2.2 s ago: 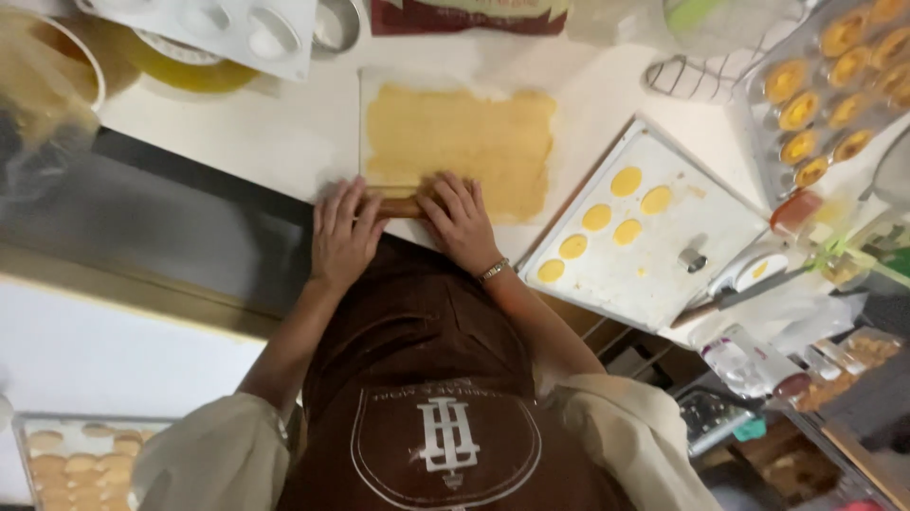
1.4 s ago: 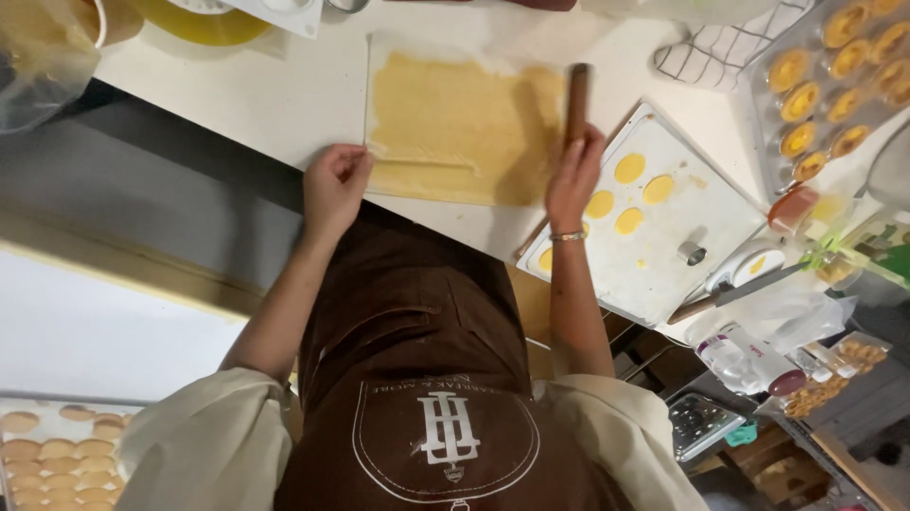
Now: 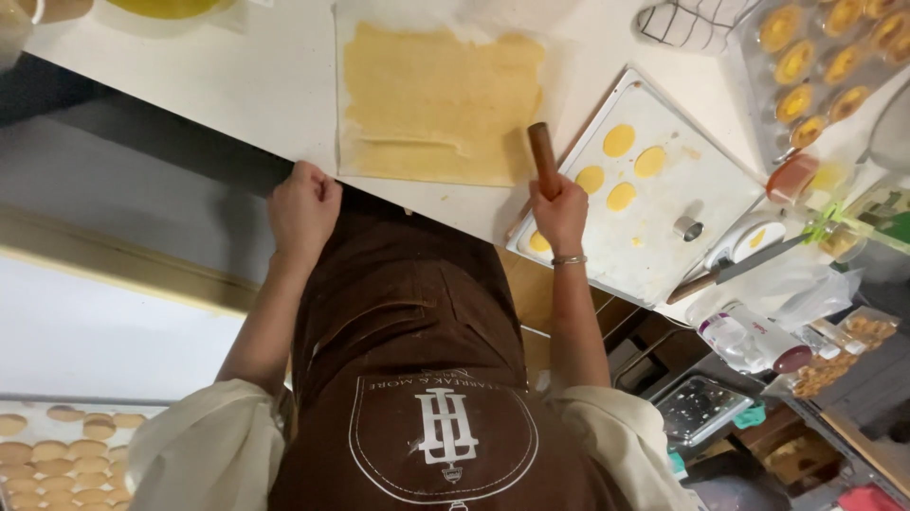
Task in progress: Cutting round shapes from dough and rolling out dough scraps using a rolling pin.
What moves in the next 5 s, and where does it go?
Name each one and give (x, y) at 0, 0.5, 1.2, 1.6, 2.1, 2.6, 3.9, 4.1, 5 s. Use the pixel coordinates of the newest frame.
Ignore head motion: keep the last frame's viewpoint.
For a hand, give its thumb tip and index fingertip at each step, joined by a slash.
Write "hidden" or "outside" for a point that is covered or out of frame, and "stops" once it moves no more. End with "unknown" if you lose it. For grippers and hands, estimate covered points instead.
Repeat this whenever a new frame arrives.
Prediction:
wooden rolling pin: (547, 173) (423, 115) (397, 170) (395, 151) (402, 120) (414, 88) (467, 52) (435, 80) (441, 134)
left hand: (339, 177)/(330, 181) (359, 162)/(343, 115) (358, 180)/(371, 146) (389, 162)/(363, 107) (391, 114)/(375, 57) (411, 49)/outside (500, 51)/outside (437, 76)/(428, 11) (454, 98)/(475, 58)
right hand: (533, 184)/(539, 193) (441, 128)/(446, 101) (423, 180)/(425, 141) (404, 169)/(427, 115) (425, 112)/(441, 62) (428, 61)/outside (476, 86)/(515, 46) (431, 121)/(454, 95) (438, 154)/(464, 142)

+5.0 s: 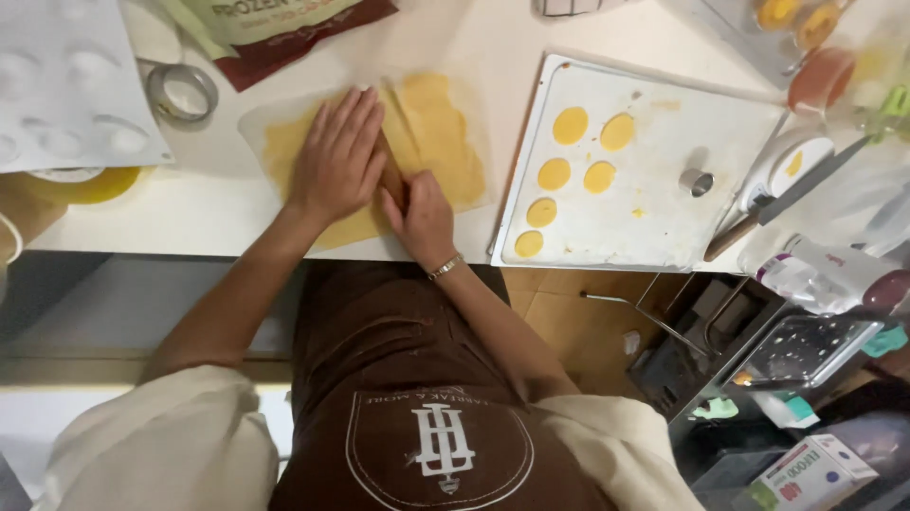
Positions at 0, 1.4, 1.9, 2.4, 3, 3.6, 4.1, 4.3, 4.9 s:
wooden rolling pin: (388, 168) (452, 140) (410, 147) (456, 128) (435, 136) (494, 94) (421, 169) (380, 187) (382, 47)
left hand: (389, 132)/(395, 91) (512, 146)/(509, 76) (442, 164)/(434, 102) (517, 145)/(520, 78) (448, 135)/(436, 72) (491, 142)/(487, 81) (354, 255)/(328, 216) (346, 250)/(323, 212) (336, 113)/(314, 68)
right hand: (393, 186)/(414, 169) (443, 195)/(470, 179) (420, 200)/(435, 186) (467, 181)/(479, 166) (427, 176)/(447, 151) (492, 135)/(506, 117) (452, 177)/(446, 153) (415, 195)/(396, 174) (408, 71)/(403, 34)

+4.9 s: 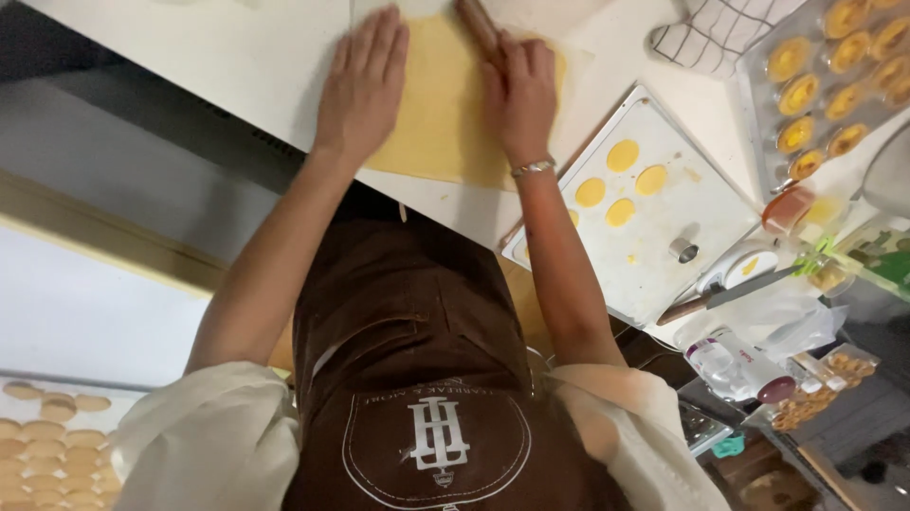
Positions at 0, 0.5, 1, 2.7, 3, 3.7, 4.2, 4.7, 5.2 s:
wooden rolling pin: (491, 40) (630, 61) (635, 51) stops
round metal ring cutter: hidden hidden hidden hidden hidden (358, 117) (368, 140) (413, 135) (407, 133)
translucent parchment sheet: (451, 95) (469, 89) (472, 90) (436, 219) (447, 189) (421, 187) stops
left hand: (404, 83)/(399, 31) (366, 6)/(380, 8) (365, 9)/(370, 17) (359, 242)/(371, 227) (373, 174)/(357, 154) (386, 181)/(372, 170) (389, 177)/(362, 164) (383, 177)/(376, 175) (382, 178)/(374, 176)
right hand: (492, 68)/(503, 32) (638, 47)/(656, 39) (585, 57)/(589, 57) unknown

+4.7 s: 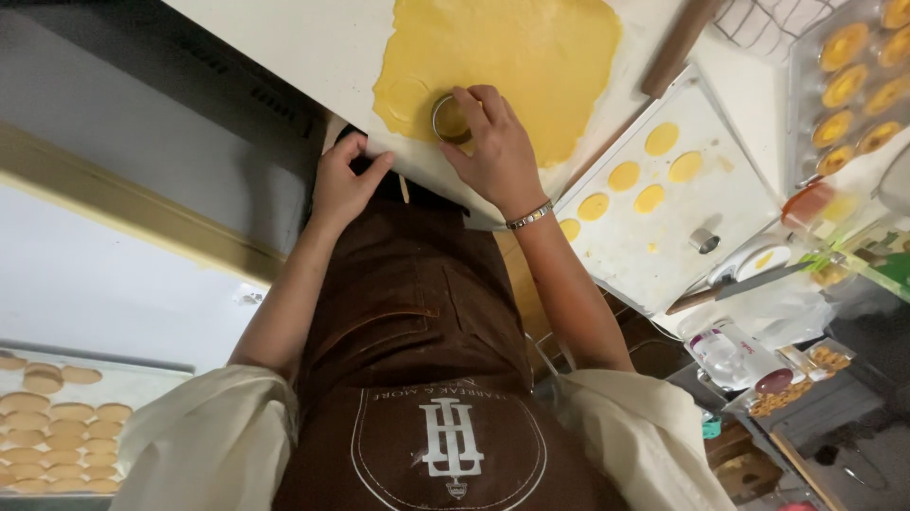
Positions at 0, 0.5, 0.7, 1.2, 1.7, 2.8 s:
round metal ring cutter: (454, 118) (451, 121) (448, 123) (482, 138) (495, 138) (498, 152)
right hand: (447, 147)/(458, 89) (445, 154)/(453, 95) (444, 159)/(451, 105) (472, 167)/(486, 113) (491, 168)/(500, 115) (482, 174)/(509, 131)

